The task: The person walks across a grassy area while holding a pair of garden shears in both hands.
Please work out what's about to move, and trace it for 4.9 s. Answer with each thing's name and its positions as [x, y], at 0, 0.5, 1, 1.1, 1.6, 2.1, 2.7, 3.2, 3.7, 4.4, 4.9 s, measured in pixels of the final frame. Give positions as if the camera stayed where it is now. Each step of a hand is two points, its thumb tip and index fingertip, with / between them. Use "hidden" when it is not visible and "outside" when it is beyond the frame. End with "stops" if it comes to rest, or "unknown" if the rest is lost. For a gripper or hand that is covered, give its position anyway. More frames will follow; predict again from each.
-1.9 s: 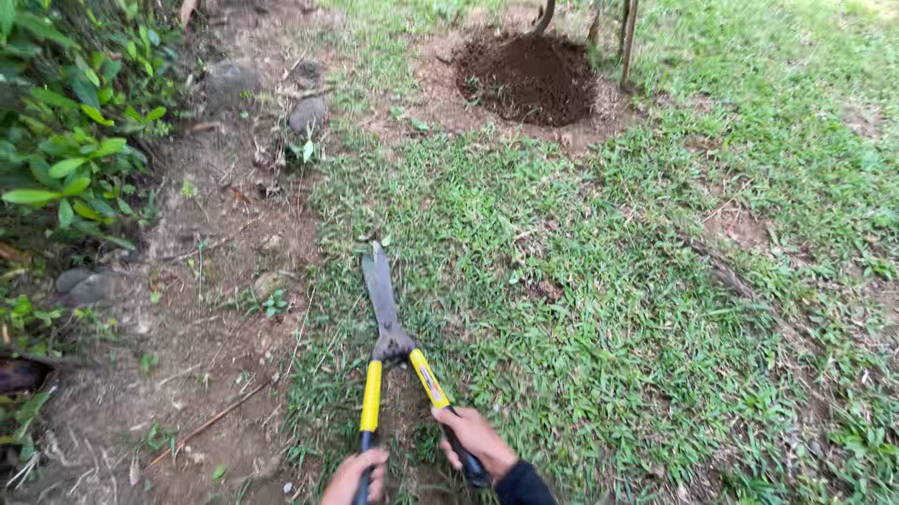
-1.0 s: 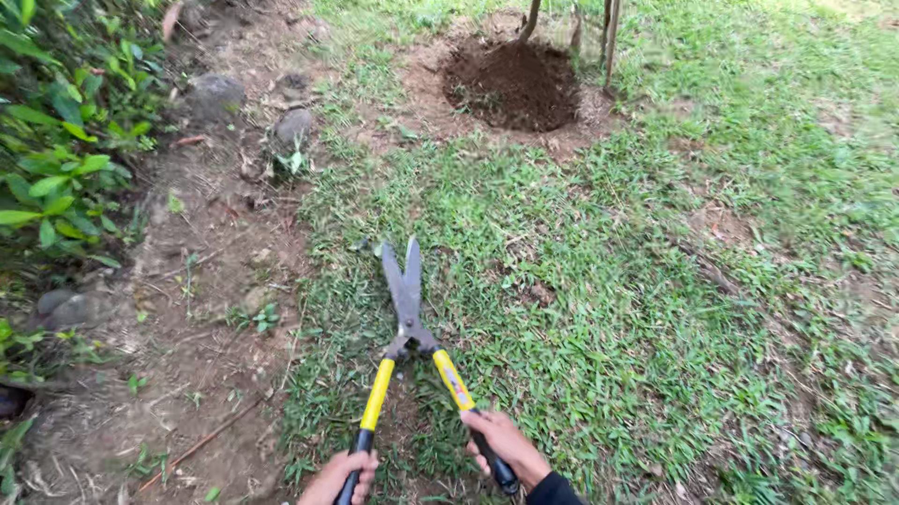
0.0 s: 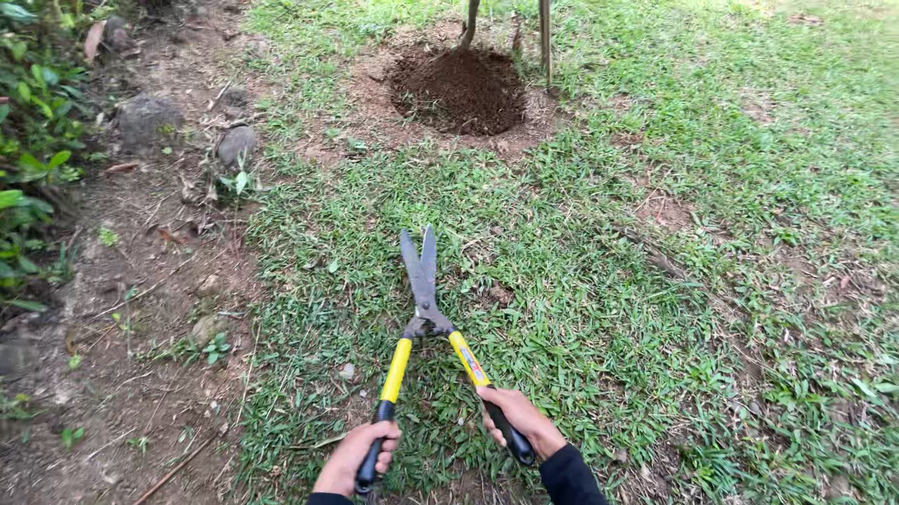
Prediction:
garden shears with yellow and black handles: [426, 314] [429, 305] [411, 284] [408, 283] [430, 267] [430, 270] [458, 270] [484, 310] [524, 332] [526, 330] [525, 338]
left hand: [393, 429]/[393, 430] [385, 414]/[379, 416] [375, 389]/[374, 388] [379, 378]/[378, 379] [394, 357]/[387, 360] [388, 352]/[382, 354] [404, 346]/[396, 349] [407, 420]/[402, 423] [492, 417]/[485, 422] [462, 402]/[454, 409] [456, 434]/[451, 433]
right hand: [483, 386]/[488, 408] [472, 377]/[481, 393] [466, 349]/[472, 363] [451, 339]/[460, 358] [468, 326]/[471, 344] [461, 326]/[466, 348] [490, 328]/[493, 346] [528, 414]/[528, 436] [553, 414]/[544, 433] [565, 418]/[560, 440] [577, 439]/[574, 458]

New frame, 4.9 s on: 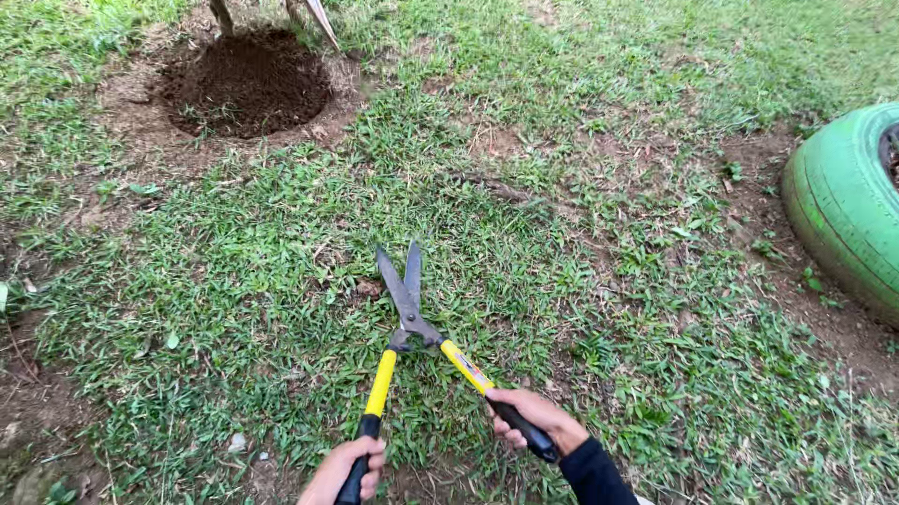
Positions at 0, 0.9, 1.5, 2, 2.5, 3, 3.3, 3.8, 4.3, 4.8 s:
garden shears with yellow and black handles: [413, 324] [399, 291] [397, 300] [446, 342] [457, 334] [485, 319] [497, 324] [504, 310] [562, 285] [555, 259]
left hand: [381, 449]/[377, 450] [392, 388]/[395, 395] [393, 410]/[396, 417] [418, 454]/[416, 455] [423, 461]/[422, 460] [425, 431]/[422, 429] [461, 438]/[453, 440] [484, 426]/[476, 430] [505, 377]/[496, 379] [537, 353]/[536, 359]
right hand: [492, 397]/[495, 415] [465, 362]/[466, 382] [452, 373]/[457, 396] [515, 431]/[522, 446] [508, 428]/[513, 444] [530, 416]/[530, 429] [518, 423]/[517, 442] [538, 401]/[540, 412] [622, 359]/[632, 380] [601, 333]/[606, 356]

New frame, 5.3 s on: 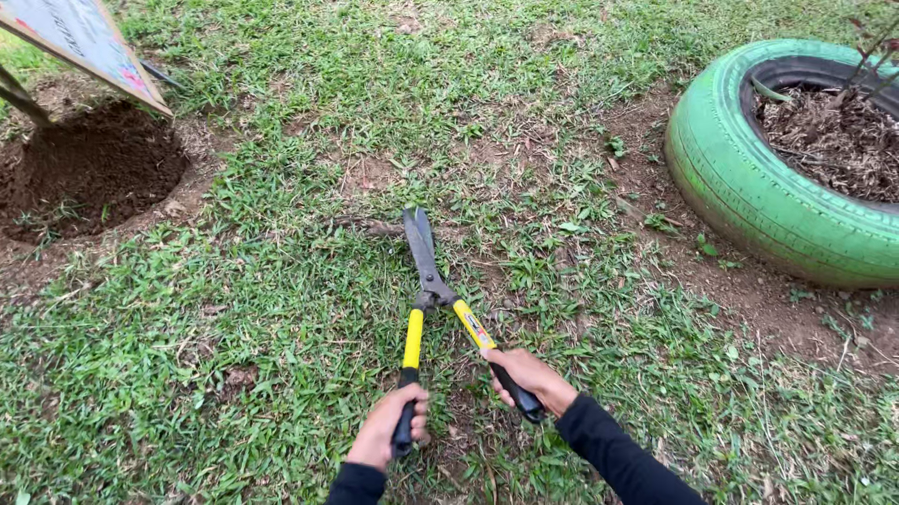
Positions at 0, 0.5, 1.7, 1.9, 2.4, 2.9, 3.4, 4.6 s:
garden shears with yellow and black handles: [431, 285] [453, 267] [505, 259] [482, 301] [512, 295] [511, 307] [523, 305] [489, 329]
left hand: [423, 392]/[417, 398] [452, 366]/[447, 370] [470, 362]/[465, 368] [436, 419]/[435, 418] [478, 404]/[471, 406] [472, 416]/[467, 419] [506, 421]/[497, 422] [446, 454]/[444, 451]
right hand: [486, 352]/[495, 375] [498, 336]/[502, 353] [541, 338]/[545, 361] [540, 384]/[546, 401] [550, 382]/[552, 402] [547, 394]/[550, 415] [554, 397]/[553, 414] [551, 425]/[555, 442]

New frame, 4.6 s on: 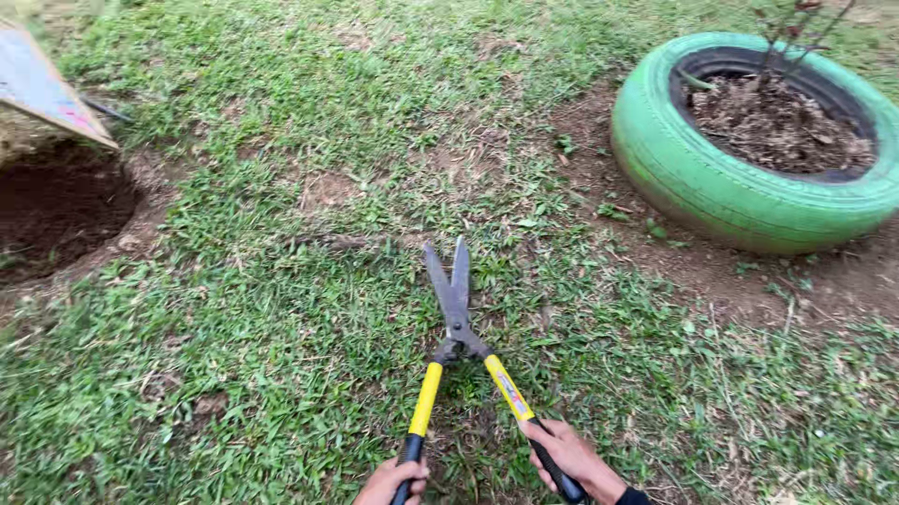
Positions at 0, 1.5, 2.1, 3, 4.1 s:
garden shears with yellow and black handles: [459, 334] [352, 287] [351, 325] [356, 317] [315, 319]
left hand: [424, 465]/[423, 462] [379, 370]/[379, 375] [352, 457]/[358, 456] [405, 426]/[405, 430] [257, 448]/[261, 450]
right hand: [525, 426]/[531, 443] [421, 327]/[430, 350] [428, 377]/[438, 389] [424, 373]/[430, 385] [354, 383]/[362, 401]

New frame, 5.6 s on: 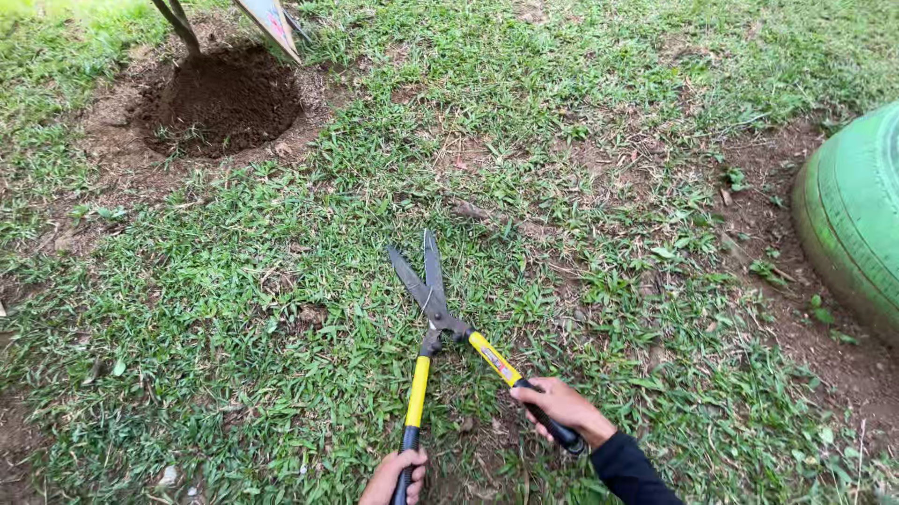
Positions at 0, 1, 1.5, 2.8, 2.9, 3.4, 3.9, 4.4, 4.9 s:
garden shears with yellow and black handles: [441, 321] [423, 269] [407, 308] [387, 292] [388, 292] [385, 295] [373, 294] [370, 286] [389, 289]
left hand: [425, 460]/[423, 459] [423, 378]/[421, 383] [417, 431]/[416, 438] [449, 395]/[448, 404] [446, 393]/[444, 404] [442, 397]/[442, 408] [435, 384]/[439, 393] [428, 368]/[429, 376] [422, 402]/[417, 411]
right hand: [516, 393]/[528, 404] [473, 333]/[482, 346] [469, 384]/[476, 392] [457, 354]/[474, 364] [459, 345]/[475, 355] [469, 334]/[486, 339] [460, 324]/[479, 327] [441, 327]/[461, 336] [459, 349]/[468, 354]

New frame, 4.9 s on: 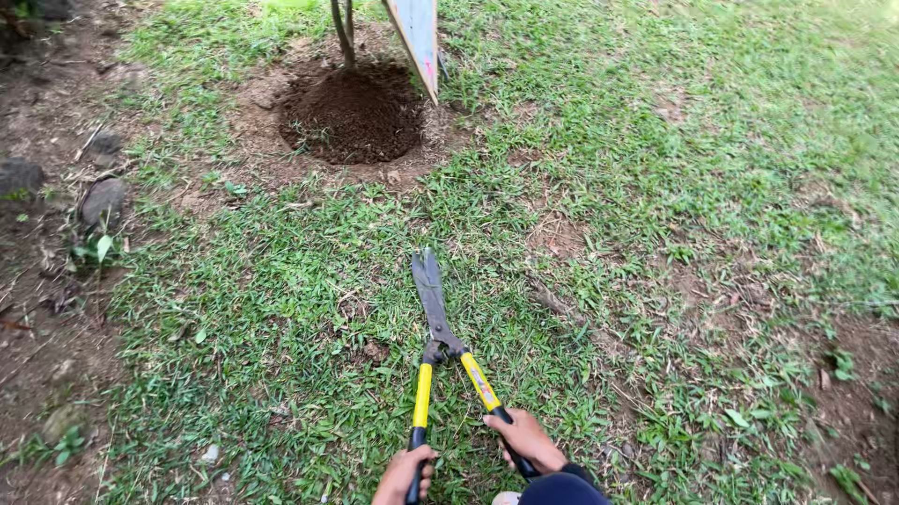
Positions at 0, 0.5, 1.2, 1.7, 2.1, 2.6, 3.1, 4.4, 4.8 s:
garden shears with yellow and black handles: [441, 334] [468, 289] [468, 279] [480, 275] [463, 249] [333, 291] [323, 303] [306, 309] [304, 289]
left hand: [434, 452]/[428, 458] [463, 385]/[460, 391] [445, 378]/[443, 384] [439, 370]/[441, 377] [440, 345]/[434, 351] [273, 404]/[270, 413] [276, 406]/[271, 415] [259, 420]/[256, 426] [267, 398]/[263, 406]
right hand: [487, 420]/[494, 428] [498, 365]/[506, 380] [511, 348]/[522, 362] [525, 346]/[536, 359] [503, 320]/[512, 334] [365, 377]/[372, 388] [317, 386]/[322, 404] [334, 389]/[343, 403] [337, 364]/[349, 375]

